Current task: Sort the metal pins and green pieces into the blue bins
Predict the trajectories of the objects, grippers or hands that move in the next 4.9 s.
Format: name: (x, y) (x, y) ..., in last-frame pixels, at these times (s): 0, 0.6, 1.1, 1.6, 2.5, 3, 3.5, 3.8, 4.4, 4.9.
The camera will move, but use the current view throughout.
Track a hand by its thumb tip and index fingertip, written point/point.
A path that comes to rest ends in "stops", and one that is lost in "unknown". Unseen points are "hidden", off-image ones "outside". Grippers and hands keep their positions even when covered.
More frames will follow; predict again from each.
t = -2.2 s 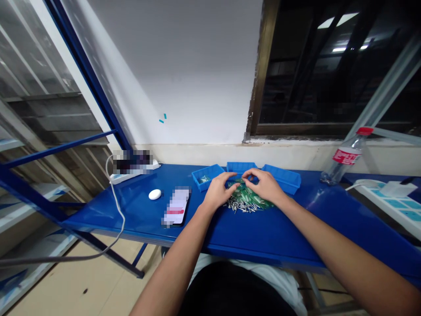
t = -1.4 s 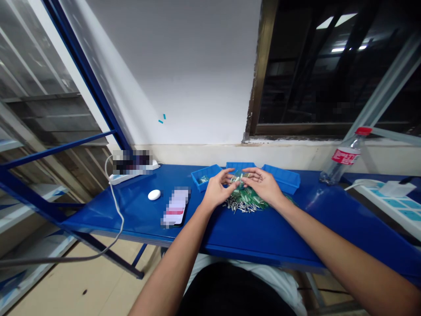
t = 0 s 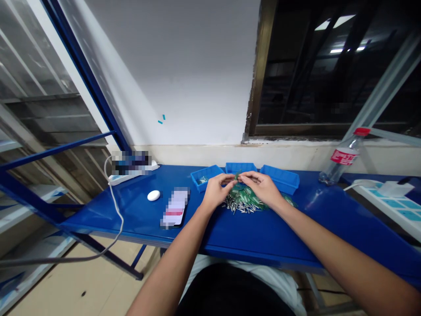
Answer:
small green plastic packet: (237, 178) (238, 179) (238, 178) (234, 176) (214, 179) (204, 180) hidden hidden hidden hidden
small green plastic packet: hidden hidden hidden hidden (233, 187) (234, 186) (236, 177) (239, 178) (234, 177) (236, 176)
left hand: (239, 184)/(238, 178) (236, 181)/(235, 178) (239, 183)/(237, 180) (232, 178)/(232, 175) (216, 175)/(213, 173) (233, 183)/(237, 177) (235, 181)/(234, 172) (237, 184)/(232, 170) (233, 178)/(231, 172) (234, 180)/(235, 177)
right hand: (242, 179)/(241, 178) (241, 181)/(243, 178) (244, 176)/(243, 177) (243, 178)/(241, 174) (235, 193)/(233, 195) (240, 186)/(234, 188) (240, 181)/(243, 174) (242, 180)/(245, 170) (238, 180)/(238, 178) (241, 181)/(240, 175)

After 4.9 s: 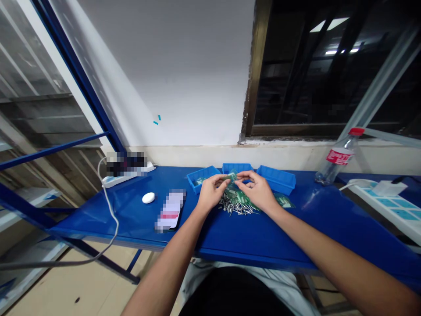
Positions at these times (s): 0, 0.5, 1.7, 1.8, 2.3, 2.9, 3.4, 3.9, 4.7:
small green plastic packet: (232, 177) hidden (198, 181) stops
thin metal pin: hidden hidden hidden (226, 187) (234, 182) (235, 181) (234, 184) (235, 184) (250, 170)
left hand: (231, 182)/(231, 178) (205, 176)/(209, 174) (224, 177)/(230, 175) (225, 179)/(232, 176) (236, 189)/(238, 183) (234, 185)/(236, 180) (234, 187)/(235, 183) (234, 185)/(231, 173) (228, 181)/(227, 172)
right hand: (237, 182)/(236, 177) (236, 190)/(233, 189) (231, 199)/(221, 197) (236, 192)/(227, 190) (237, 183)/(235, 180) (239, 186)/(236, 180) (237, 185)/(236, 184) (237, 186)/(238, 181) (252, 173)/(248, 171)

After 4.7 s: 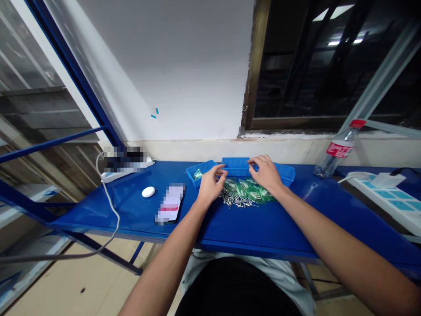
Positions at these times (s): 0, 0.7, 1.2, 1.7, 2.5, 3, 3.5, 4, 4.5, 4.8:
thin metal pin: hidden hidden hidden hidden hidden (236, 188) (234, 179) stops
left hand: (227, 175)/(227, 166) (222, 173)/(226, 168) (220, 171)/(224, 169) (222, 172)/(225, 170) (223, 173)/(226, 173) (231, 176)/(232, 177) (235, 178)/(236, 180) (233, 178)/(236, 179) (235, 181)/(235, 178) (234, 183)/(233, 178)
right hand: (251, 166)/(248, 165) (245, 172)/(239, 171) (232, 210)/(238, 202) (235, 203)/(240, 202) (236, 203)/(238, 204) (241, 193)/(241, 193) (238, 182)/(236, 183) (237, 183)/(235, 185) (240, 179)/(240, 180) (241, 180)/(240, 182)

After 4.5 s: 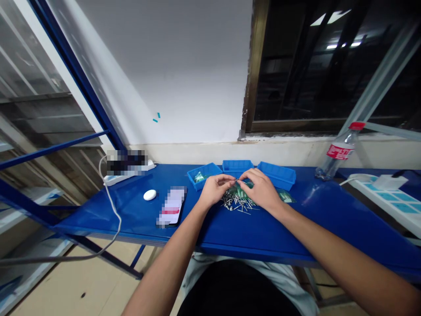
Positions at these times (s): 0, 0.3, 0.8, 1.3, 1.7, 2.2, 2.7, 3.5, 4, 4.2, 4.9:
small green plastic packet: hidden hidden hidden hidden hidden hidden hidden (240, 187) (240, 183) (237, 179) (235, 177)
thin metal pin: (236, 181) (237, 182) (237, 181) (239, 179) (234, 181) (236, 183) (238, 172) hidden hidden hidden hidden
left hand: (236, 183)/(235, 180) (235, 185)/(234, 180) (238, 185)/(233, 177) (239, 182)/(237, 177) (235, 182)/(231, 169) (235, 188)/(236, 168) (232, 177)/(223, 160) (223, 172)/(224, 167) (233, 178)/(233, 170) (241, 186)/(239, 172) (239, 183)/(238, 175)
right hand: (241, 181)/(240, 182) (242, 183)/(241, 184) (241, 187)/(238, 184) (243, 181)/(240, 179) (237, 184)/(235, 182) (239, 183)/(239, 186) (242, 178)/(239, 181) (242, 193)/(237, 185) (246, 181)/(243, 181) (247, 173)/(247, 174) (240, 186)/(234, 175)

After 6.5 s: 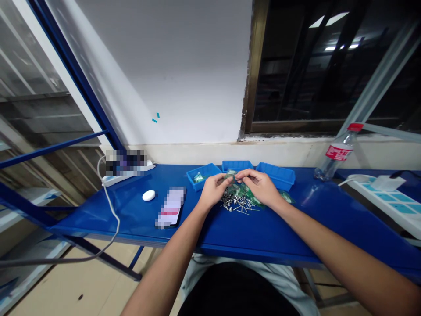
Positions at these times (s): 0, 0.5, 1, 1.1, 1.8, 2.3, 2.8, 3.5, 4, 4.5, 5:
small green plastic packet: (232, 177) (216, 178) (199, 178) stops
thin metal pin: hidden hidden hidden hidden (235, 178) (238, 178) (234, 179) (236, 181) (247, 165) hidden hidden
left hand: (233, 178)/(234, 175) (207, 176)/(208, 164) (220, 178)/(227, 171) (221, 178)/(228, 172) (235, 181)/(236, 180) (234, 178)/(233, 173) (235, 182)/(230, 169) (235, 182)/(230, 169) (226, 174)/(224, 167) (224, 174)/(224, 169) (230, 177)/(229, 171)
right hand: (243, 178)/(238, 179) (236, 195)/(230, 195) (232, 201)/(228, 203) (233, 199)/(229, 200) (240, 180)/(236, 180) (242, 183)/(236, 171) (237, 184)/(234, 181) (239, 184)/(236, 189) (248, 172)/(244, 177) (237, 191)/(236, 189) (242, 178)/(239, 180)

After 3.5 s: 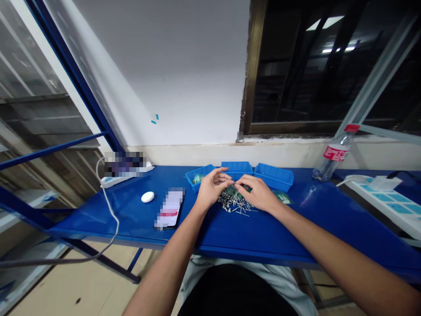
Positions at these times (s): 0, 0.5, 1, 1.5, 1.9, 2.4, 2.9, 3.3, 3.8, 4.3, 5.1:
small green plastic packet: hidden hidden (231, 186) (234, 180) (231, 176) (234, 178) (232, 179) (236, 177) (229, 175) (232, 176) hidden
thin metal pin: (235, 183) (246, 166) hidden hidden hidden hidden hidden hidden hidden hidden hidden
left hand: (233, 183)/(229, 170) (225, 175)/(223, 168) (223, 175)/(223, 170) (229, 178)/(228, 172) (237, 184)/(235, 177) (234, 183)/(231, 175) (234, 184)/(236, 182) (236, 183)/(238, 184) (236, 183)/(236, 176) (235, 181)/(235, 178) (211, 178)/(214, 178)
right hand: (237, 185)/(235, 190) (247, 173)/(243, 178) (236, 192)/(235, 190) (241, 179)/(238, 181) (237, 183)/(233, 180) (238, 180)/(238, 177) (237, 179)/(237, 179) (237, 180)/(240, 168) (234, 187)/(232, 179) (237, 181)/(238, 176) (234, 194)/(230, 194)

